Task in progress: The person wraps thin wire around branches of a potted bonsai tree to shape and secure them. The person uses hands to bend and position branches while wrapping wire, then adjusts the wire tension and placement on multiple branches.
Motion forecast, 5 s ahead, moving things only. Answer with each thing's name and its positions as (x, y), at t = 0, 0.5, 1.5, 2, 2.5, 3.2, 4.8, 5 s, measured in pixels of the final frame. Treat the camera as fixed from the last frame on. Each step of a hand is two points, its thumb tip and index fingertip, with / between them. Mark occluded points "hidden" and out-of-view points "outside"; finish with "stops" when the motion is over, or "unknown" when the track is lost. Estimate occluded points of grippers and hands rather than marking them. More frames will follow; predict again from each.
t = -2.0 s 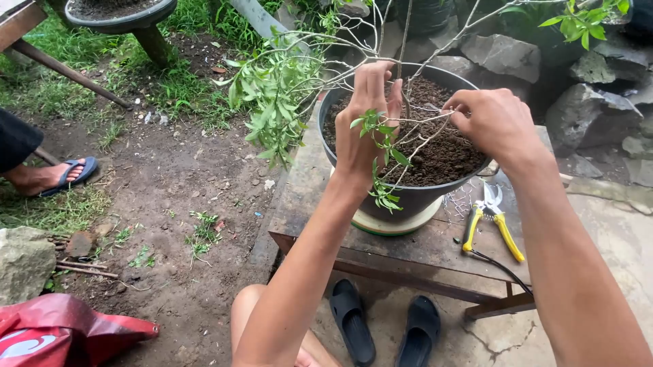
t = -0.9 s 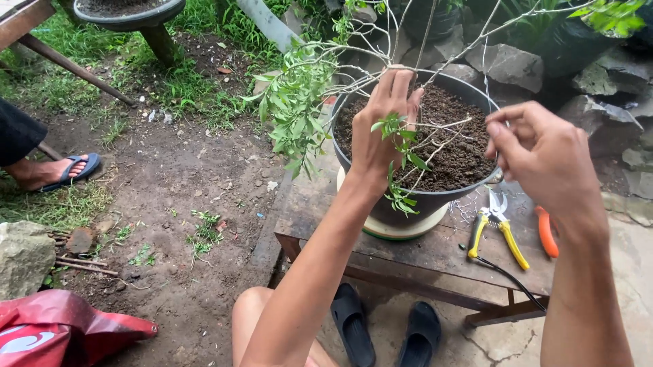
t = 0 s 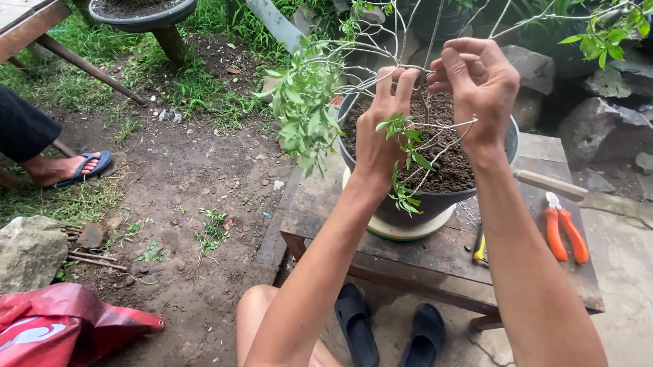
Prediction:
left hand: (399, 100)/(416, 75) (397, 90)/(409, 86) (421, 95)/(413, 106) (420, 94)/(411, 107) (424, 95)/(412, 107) (422, 93)/(416, 77) (420, 86)/(422, 67) (422, 93)/(422, 66)
right hand: (443, 50)/(445, 46) (424, 61)/(423, 58) (434, 64)/(432, 65) (429, 71)/(436, 64) (445, 75)/(438, 71) (445, 74)/(438, 64) (447, 74)/(426, 52) (452, 71)/(426, 51)

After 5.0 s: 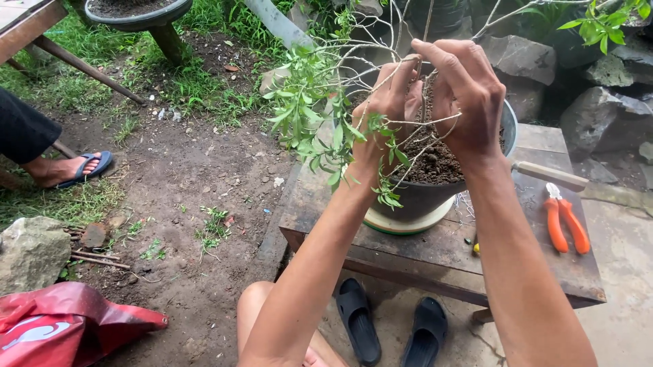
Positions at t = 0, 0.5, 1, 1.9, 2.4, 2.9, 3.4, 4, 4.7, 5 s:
thin bonsai wire: (428, 25) (435, 21) (439, 18) (439, 30) (430, 30) (433, 32) (442, 30) (446, 35) (451, 33) (444, 36)
left hand: (417, 86)/(416, 58) (421, 87)/(420, 61) (419, 83)/(421, 65) (419, 80)/(425, 52) (417, 82)/(424, 52) (419, 86)/(423, 58) (429, 84)/(426, 59) (424, 77)/(423, 58) (430, 69)/(428, 74) (430, 71)/(428, 70)
right hand: (445, 62)/(418, 42) (445, 47)/(413, 39) (428, 50)/(415, 31) (469, 18)/(457, 12) (408, 23)/(402, 31) (414, 29)/(411, 36) (434, 19)/(442, 19) (449, 31)/(462, 32) (448, 46)/(466, 50) (444, 57)/(452, 62)

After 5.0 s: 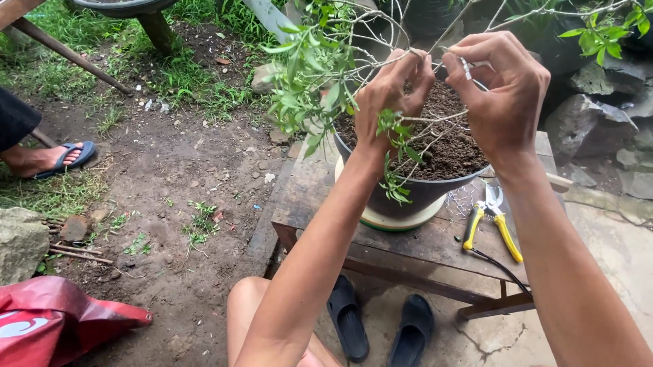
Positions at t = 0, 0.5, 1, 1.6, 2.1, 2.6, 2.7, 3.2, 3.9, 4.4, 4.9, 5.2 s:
right hand: (446, 53)/(454, 58) (432, 56)/(434, 45) (426, 32)/(437, 33) (419, 24)/(438, 26) (446, 25)/(440, 12) (455, 25)/(437, 12) (470, 29)/(429, 3) unknown

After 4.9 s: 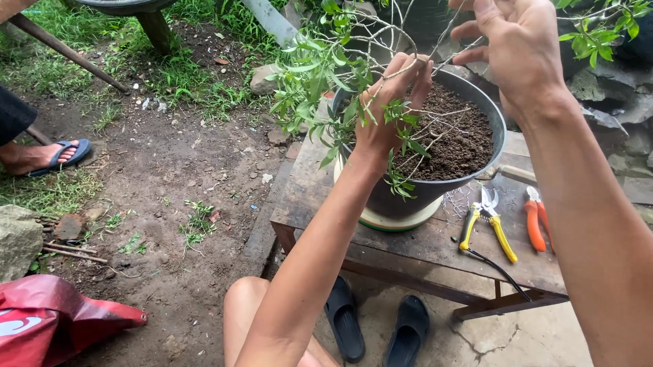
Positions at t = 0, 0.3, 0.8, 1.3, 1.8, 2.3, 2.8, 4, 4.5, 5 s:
left hand: (429, 73)/(431, 70) (426, 72)/(427, 72) (428, 70)/(429, 72) (428, 71)/(427, 70) (430, 75)/(428, 63) (429, 72)/(425, 63) (426, 74)/(426, 63) (414, 60)/(425, 57) (421, 76)/(431, 65) (390, 79)/(425, 61)
right hand: outside (469, 1)/outside (452, 20)/(479, 4) (450, 13)/(453, 9) (473, 5)/outside (467, 4)/outside (446, 8)/(448, 0) unknown

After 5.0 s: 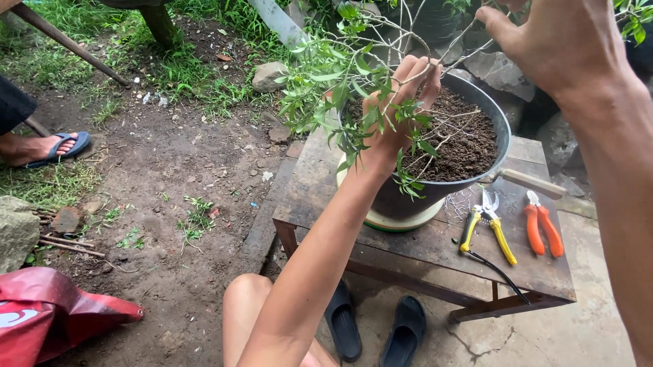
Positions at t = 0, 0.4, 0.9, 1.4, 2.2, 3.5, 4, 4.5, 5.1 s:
thin bonsai wire: (462, 33) (462, 31) (456, 31) (457, 39) (459, 54) stops
left hand: (398, 78)/(434, 60) (388, 83)/(420, 54) (390, 79)/(408, 50) (434, 71)/(434, 74) stops

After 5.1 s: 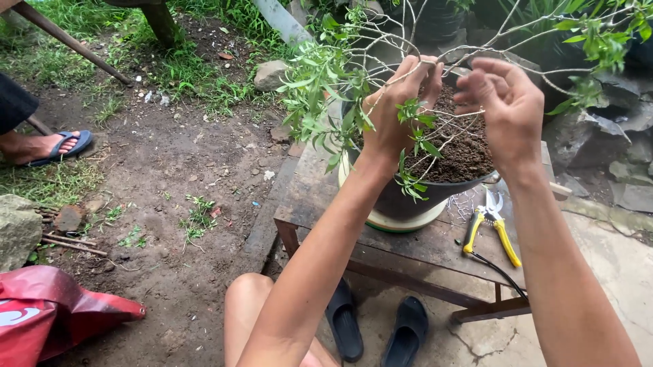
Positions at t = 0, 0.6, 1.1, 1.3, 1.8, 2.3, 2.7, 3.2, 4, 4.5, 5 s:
potted bonsai tree: (424, 114) (428, 114) (433, 107) (434, 106) (423, 105) (420, 104) (424, 103) (426, 103) (425, 105) (423, 100) (442, 98)
left hand: (437, 72)/(437, 74) (391, 117)/(423, 61) (411, 85)/(422, 61) (411, 86)/(417, 68) (436, 111)/(420, 123) (435, 117)/(421, 129) (428, 111)/(415, 126) (428, 112)/(414, 128) (430, 115)/(415, 117) (425, 101)/(411, 118) (429, 91)/(424, 115)
right hand: (475, 74)/(472, 67) (470, 120)/(460, 117) (459, 126)/(456, 126) (465, 120)/(464, 122) (481, 106)/(484, 97) (478, 102)/(473, 97) (476, 105)/(471, 100) (476, 106)/(470, 101) (454, 113)/(448, 104) (464, 105)/(456, 105) (502, 165)/(497, 162)

